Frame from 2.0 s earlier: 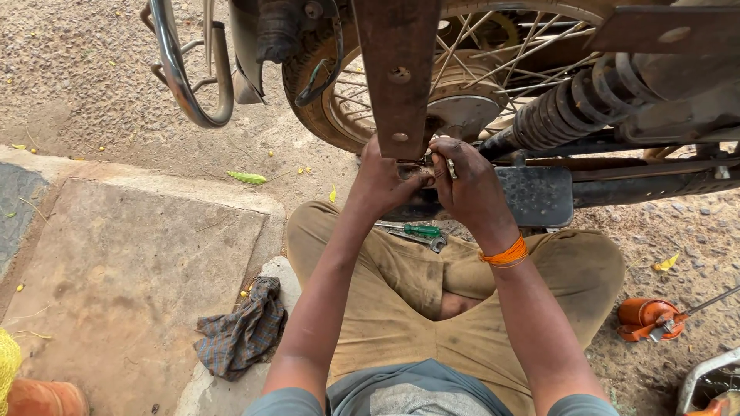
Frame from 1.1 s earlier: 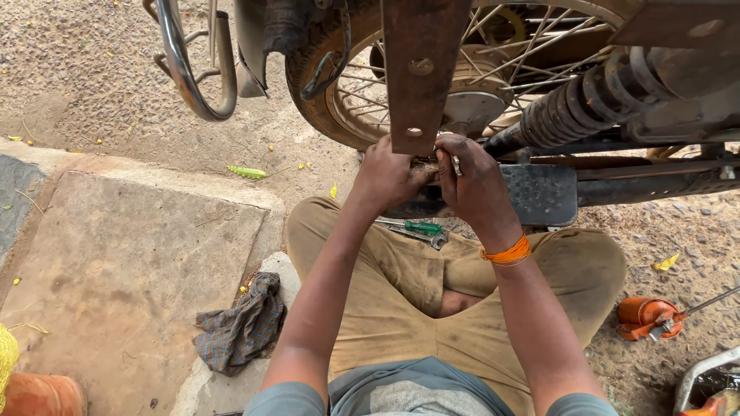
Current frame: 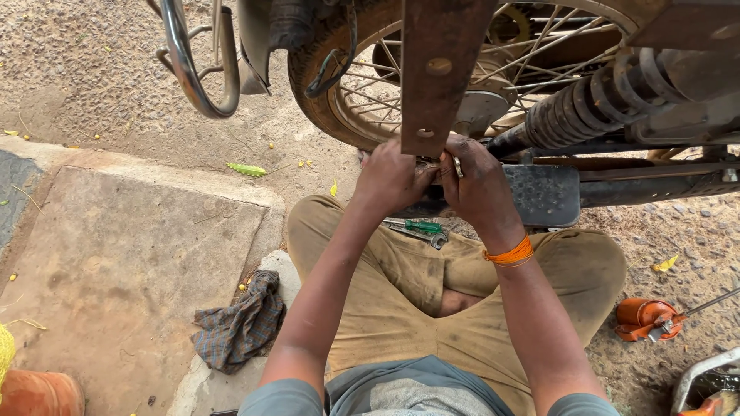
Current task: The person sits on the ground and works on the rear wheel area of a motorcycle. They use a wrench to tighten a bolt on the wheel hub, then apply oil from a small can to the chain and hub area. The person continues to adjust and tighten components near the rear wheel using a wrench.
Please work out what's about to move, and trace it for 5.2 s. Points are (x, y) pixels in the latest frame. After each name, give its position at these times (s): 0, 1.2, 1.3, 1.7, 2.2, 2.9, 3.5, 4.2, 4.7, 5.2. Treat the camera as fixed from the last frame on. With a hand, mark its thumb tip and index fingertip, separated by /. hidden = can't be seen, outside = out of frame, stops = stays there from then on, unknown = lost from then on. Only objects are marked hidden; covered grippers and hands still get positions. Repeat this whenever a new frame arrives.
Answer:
brass-coloured open-end wrench: (454, 163) (455, 165) (456, 166) (456, 166) (458, 165) (444, 137) (437, 107) (441, 123) (439, 123) (444, 135)
left hand: (436, 170)/(421, 144) (431, 172)/(425, 154) (432, 172)/(424, 153) (434, 174)/(425, 147) (426, 159)/(418, 142) (418, 152)/(417, 151) (424, 150)/(417, 154) (419, 150)/(419, 155) stops
right hand: (442, 152)/(445, 142) (442, 154)/(442, 143) (441, 153)/(442, 143) (444, 154)/(446, 145) (444, 154)/(446, 140) (446, 123)/(451, 106) (430, 101)/(431, 95) (435, 113)/(432, 118) (433, 117)/(430, 123) (447, 121)/(443, 124)

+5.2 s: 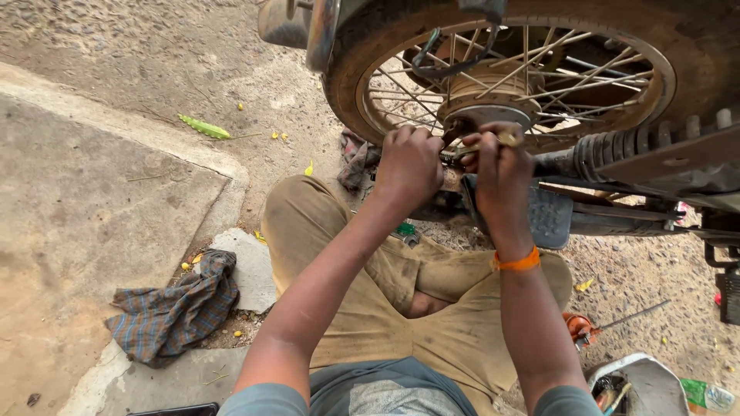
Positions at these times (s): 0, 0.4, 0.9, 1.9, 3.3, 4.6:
brass-coloured open-end wrench: (483, 144) (475, 120) (476, 152) (466, 177) (478, 129) (470, 112)
right hand: (493, 132)/(482, 133) (475, 110)/(465, 114) (477, 145)/(469, 144) (458, 167)/(455, 160) (474, 118)/(467, 115) (464, 103)/(457, 104)

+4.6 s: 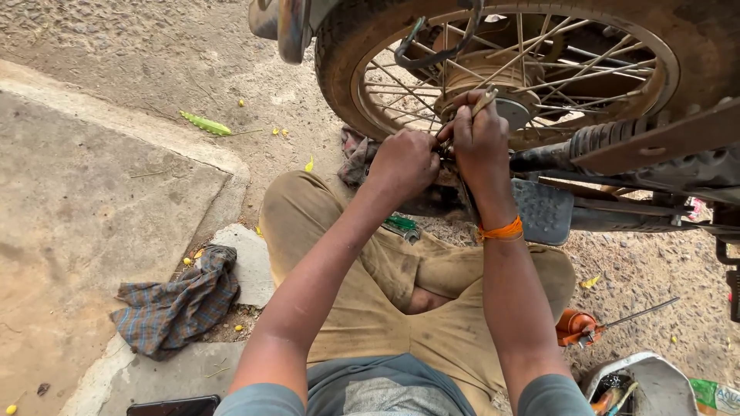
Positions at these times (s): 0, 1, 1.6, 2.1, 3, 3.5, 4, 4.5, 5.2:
brass-coloured open-end wrench: (472, 113) (470, 119) (465, 149) (485, 152) (496, 152) (495, 152) (492, 153) (492, 153) (479, 142)
right hand: (465, 104)/(458, 105) (464, 110)/(461, 105) (456, 150)/(458, 138) (492, 146)/(480, 144) (496, 148)/(487, 142) (495, 148)/(483, 143) (491, 147)/(482, 143) (492, 149)/(485, 143) (475, 140)/(476, 133)

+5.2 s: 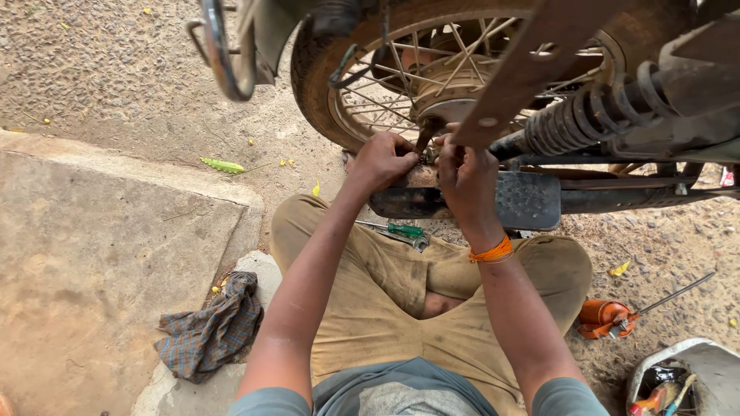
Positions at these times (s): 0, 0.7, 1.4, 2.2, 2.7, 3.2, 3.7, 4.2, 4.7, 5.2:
brass-coloured open-end wrench: (451, 143) (432, 120) (435, 153) (426, 109) (440, 147) (437, 136) (429, 112) (448, 158) (432, 117) (451, 173)
right hand: (446, 142)/(447, 135) (426, 121)/(425, 117) (426, 147)/(429, 149) (421, 95)/(419, 98) (428, 138)/(423, 142) (448, 119)/(437, 128) (421, 109)/(420, 121) (441, 146)/(432, 147) (421, 113)/(418, 117) (428, 166)/(422, 159)

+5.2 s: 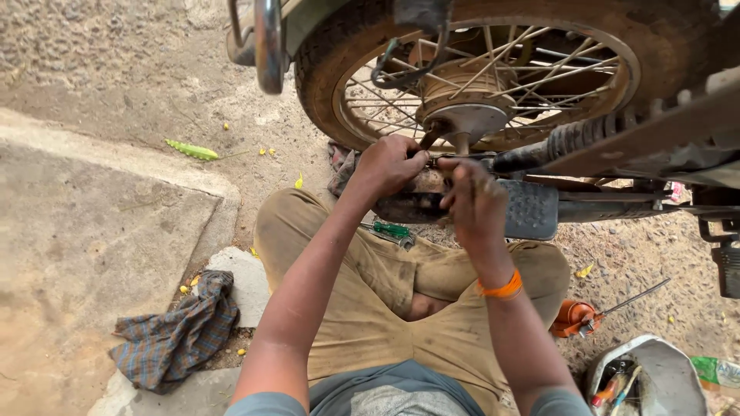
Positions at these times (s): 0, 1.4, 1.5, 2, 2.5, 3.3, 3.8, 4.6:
brass-coloured open-end wrench: (474, 179) (473, 162) (472, 162) (471, 162) (476, 172) (453, 123) (457, 122) (451, 136)
left hand: (425, 156)/(418, 161) (434, 152)/(419, 151) (426, 155)/(412, 154) stops
right hand: (453, 171)/(443, 162) (472, 147)/(460, 141) (470, 147)/(458, 143) (463, 150)/(452, 151) (475, 149)/(489, 132) (442, 114)/(439, 103) (438, 119)/(432, 124) (446, 123)/(451, 106)

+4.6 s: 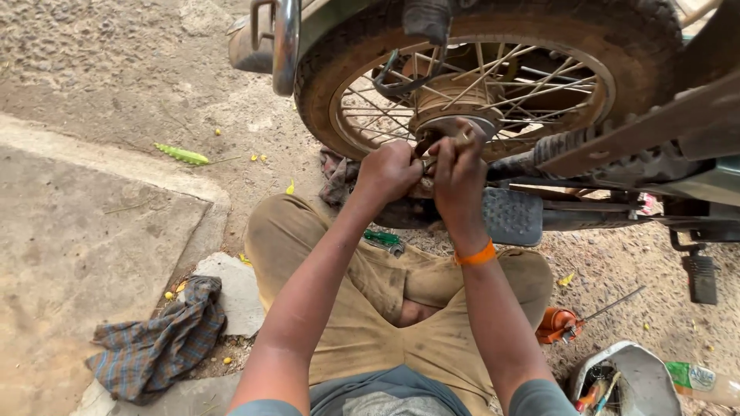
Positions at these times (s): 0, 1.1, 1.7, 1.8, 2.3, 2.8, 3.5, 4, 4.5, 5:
brass-coloured open-end wrench: (451, 148) (451, 191) (463, 135) (464, 155) (446, 194) (454, 140) (491, 240) (491, 240) (491, 240) hidden
left hand: (417, 160)/(407, 163) (418, 162)/(410, 164) (417, 162)/(408, 163) (417, 163)/(409, 162) (416, 164)/(410, 166) (421, 164)/(410, 164) (438, 167)/(426, 163) (438, 177)/(436, 166) (440, 171)/(438, 161) (424, 170)/(423, 161)
right hand: (448, 136)/(453, 120) (447, 186)/(447, 182) (459, 125)/(460, 115) (458, 149)/(457, 138) (435, 189)/(439, 181) (445, 136)/(445, 129) (539, 281)/(538, 262) (716, 376)/(714, 367) (564, 271)/(567, 265) (444, 179)/(457, 148)

